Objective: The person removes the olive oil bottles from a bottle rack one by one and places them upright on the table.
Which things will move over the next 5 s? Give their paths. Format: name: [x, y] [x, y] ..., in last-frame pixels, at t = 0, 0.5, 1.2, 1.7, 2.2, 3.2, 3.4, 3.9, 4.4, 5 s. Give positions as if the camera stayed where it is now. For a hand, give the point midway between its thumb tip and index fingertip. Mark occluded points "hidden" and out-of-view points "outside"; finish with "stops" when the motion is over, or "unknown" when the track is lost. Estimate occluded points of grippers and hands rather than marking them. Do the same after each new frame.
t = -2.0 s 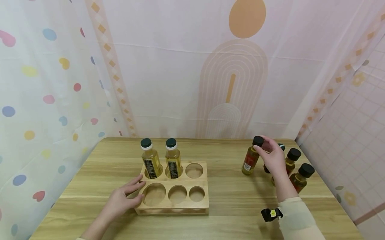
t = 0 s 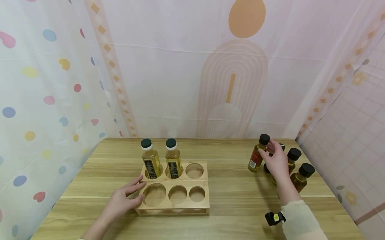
right hand: [255, 144] [253, 150] [234, 157] [210, 161] [193, 161] [169, 150] [166, 148] [161, 145] stops

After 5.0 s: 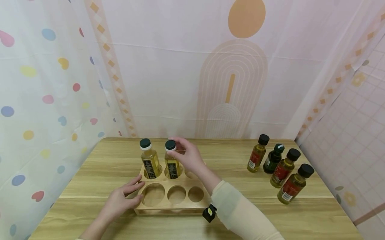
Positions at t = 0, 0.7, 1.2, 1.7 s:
olive oil bottle with black label and green cap: [173, 161] [174, 156] [192, 154] [222, 157]
right hand: [160, 145] [165, 137] [185, 135] [218, 138]

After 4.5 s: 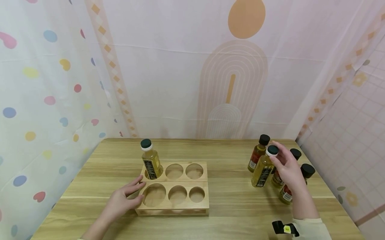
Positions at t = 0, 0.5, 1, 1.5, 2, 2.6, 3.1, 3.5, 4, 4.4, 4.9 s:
right hand: [261, 148] [255, 144] [240, 143] [214, 149] [188, 155] [158, 156] [145, 150] [140, 147] [137, 145] stops

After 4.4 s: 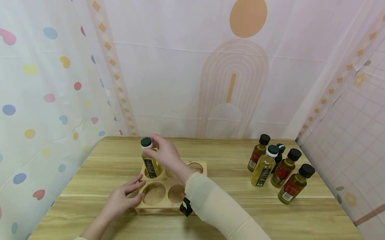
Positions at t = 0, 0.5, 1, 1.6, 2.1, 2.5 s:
olive oil bottle with black label and green cap: [150, 160] [151, 161] [152, 161] [161, 155] [182, 154] [205, 157]
right hand: [136, 143] [137, 144] [139, 145] [150, 138] [172, 137] [197, 140]

